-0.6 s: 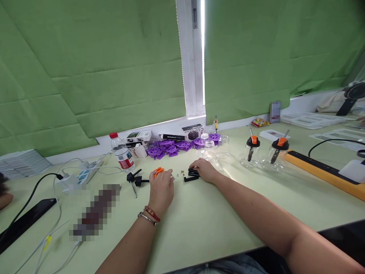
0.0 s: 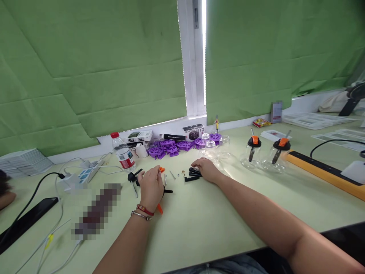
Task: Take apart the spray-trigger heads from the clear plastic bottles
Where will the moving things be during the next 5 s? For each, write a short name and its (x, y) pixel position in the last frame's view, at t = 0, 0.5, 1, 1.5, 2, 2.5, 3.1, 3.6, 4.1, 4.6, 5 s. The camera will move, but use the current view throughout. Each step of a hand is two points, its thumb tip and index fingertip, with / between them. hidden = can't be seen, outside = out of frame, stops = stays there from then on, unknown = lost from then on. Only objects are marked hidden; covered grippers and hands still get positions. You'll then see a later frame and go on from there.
black spray head with metal spout: (163, 191) (163, 191) (163, 191) (163, 191) (163, 191) (163, 191) (163, 191) (159, 192) (161, 186) (169, 183) (174, 198)
left hand: (160, 172)/(163, 168) (159, 173)/(161, 168) (159, 173)/(162, 169) (154, 172)/(156, 167) (151, 172)/(154, 167) (151, 173)/(154, 168) (156, 176)/(157, 177) (160, 183)/(155, 192) (164, 190)/(160, 192) (173, 186)/(173, 187) (177, 203)/(180, 201)
right hand: (198, 165)/(191, 167) (199, 167)/(192, 169) (200, 167)/(193, 166) (195, 168)/(189, 167) (167, 175)/(167, 176) (172, 183)/(172, 187) (182, 178)/(180, 181) (173, 180)/(174, 183) (172, 178)/(168, 181) (173, 186)/(179, 189) (174, 188)/(179, 190)

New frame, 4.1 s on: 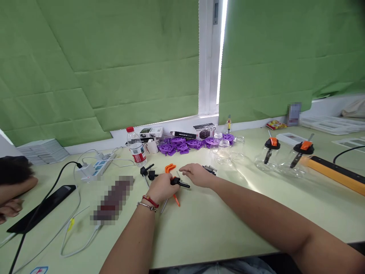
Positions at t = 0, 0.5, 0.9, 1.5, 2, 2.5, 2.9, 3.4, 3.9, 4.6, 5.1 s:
black spray head with metal spout: (176, 181) (183, 179) (189, 193) (184, 185) (181, 181) (186, 186) (186, 186) (187, 187) (188, 184) (161, 159) (160, 161)
orange trigger lever: (176, 199) (178, 198) (173, 207) (173, 196) (170, 191) (176, 195) (175, 194) (177, 196) (177, 193) (157, 174) (163, 173)
left hand: (177, 185)/(173, 187) (188, 181)/(186, 182) (193, 198)/(194, 197) (188, 181)/(187, 187) (182, 177)/(186, 178) (188, 182)/(191, 180) (188, 181)/(190, 181) (190, 183)/(191, 184) (189, 179)/(188, 186) (159, 160)/(166, 163) (164, 160)/(160, 163)
right hand: (185, 174)/(181, 177) (187, 182)/(193, 185) (188, 184)/(193, 186) (189, 182)/(190, 187) (189, 188)/(186, 184) (189, 179)/(185, 184) (190, 180)/(186, 185) (190, 182)/(187, 186) (192, 181)/(189, 184) (190, 180)/(189, 184) (177, 180)/(176, 180)

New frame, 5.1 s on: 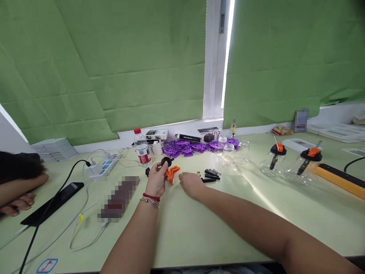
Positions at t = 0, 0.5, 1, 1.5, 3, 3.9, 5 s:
black spray head with metal spout: (166, 162) (183, 166) (197, 154) (188, 162) (157, 171) hidden (158, 173)
orange trigger lever: (168, 174) (178, 176) (164, 169) (170, 179) (168, 177) hidden hidden
black spray head with orange trigger: (278, 149) (278, 149) (278, 149) (278, 149) (278, 149) (279, 142) (180, 163)
clear plastic bottle: (271, 166) (271, 166) (271, 166) (271, 166) (271, 166) (274, 161) (184, 188)
left hand: (170, 161)/(166, 164) (184, 172)/(179, 167) (168, 171)/(165, 170) (171, 164)/(172, 169) (166, 168)/(153, 163) (179, 169)/(173, 160) (187, 174)/(179, 160)
right hand: (182, 182)/(181, 182) (188, 168)/(189, 170) (200, 160)/(200, 159) (193, 168)/(191, 166) (207, 157)/(204, 149) (268, 146)/(274, 136) (212, 181)/(212, 177)

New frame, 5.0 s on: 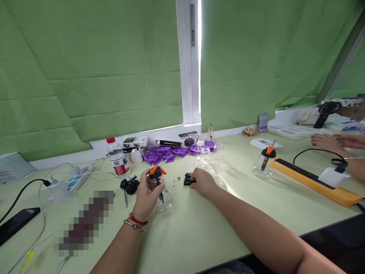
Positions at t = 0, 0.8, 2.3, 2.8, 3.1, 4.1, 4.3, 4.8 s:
black spray head with orange trigger: (156, 173) (158, 173) (160, 181) (159, 182) (159, 182) (152, 177) stops
clear plastic bottle: (163, 198) (163, 200) (160, 214) (158, 214) (158, 213) (158, 204) (157, 204) (159, 201)
small brass nozzle tip: hidden hidden (186, 177) (185, 177) (185, 178) (179, 180) stops
left hand: (164, 183)/(156, 170) (165, 184)/(157, 170) (163, 181)/(165, 188) (163, 181)/(165, 188) (163, 181)/(165, 188) (152, 175)/(155, 181) stops
right hand: (192, 186)/(191, 183) (187, 185)/(184, 173) (185, 173)/(186, 180) (184, 177)/(186, 178) (184, 176)/(187, 179) (182, 184)/(181, 186) (189, 181)/(186, 178) (194, 182)/(193, 171)

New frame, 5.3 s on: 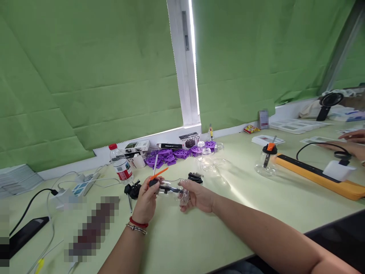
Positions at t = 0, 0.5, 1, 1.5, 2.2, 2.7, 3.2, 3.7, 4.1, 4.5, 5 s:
black spray head with orange trigger: (153, 183) (154, 186) (155, 187) (159, 187) (158, 189) (152, 188) (154, 189) (161, 192) (164, 189) (171, 195) (175, 199)
clear plastic bottle: (177, 193) (176, 189) (178, 188) (181, 189) (181, 191) (190, 177) (231, 168) (229, 163) stops
left hand: (159, 181)/(161, 181) (158, 176)/(158, 188) (159, 177)/(160, 188) (162, 178)/(162, 189) (161, 178)/(162, 188) (152, 176)/(153, 187) (156, 176)/(156, 188) (164, 180)/(164, 189) (164, 183)/(164, 176) (175, 185)/(177, 190) (180, 185)/(179, 194)
right hand: (181, 183)/(177, 189) (179, 188)/(179, 179) (184, 183)/(180, 174) (186, 181)/(181, 176) (185, 181)/(182, 178) (202, 178)/(190, 167) (227, 176)/(236, 165) (203, 195)/(194, 180) (180, 196)/(186, 203) (184, 198)/(185, 203) (185, 198)/(184, 198)

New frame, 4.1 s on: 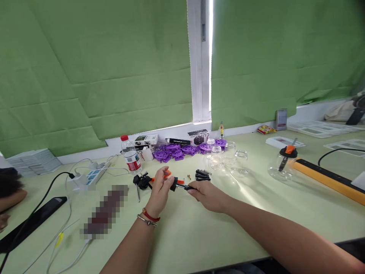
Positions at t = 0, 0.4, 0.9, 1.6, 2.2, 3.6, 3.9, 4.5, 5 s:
black spray head with orange trigger: (173, 183) (179, 189) (183, 194) (182, 192) (180, 186) stops
left hand: (173, 176)/(172, 170) (184, 180)/(185, 184) (188, 180)/(186, 189) (195, 196)/(186, 195) (190, 184)/(179, 178) (191, 185)/(183, 187) stops
right hand: (188, 191)/(193, 199) (192, 193)/(193, 199) (193, 193)/(191, 193) (193, 195)/(190, 190) (194, 190)/(192, 183) (193, 189)/(193, 185) stops

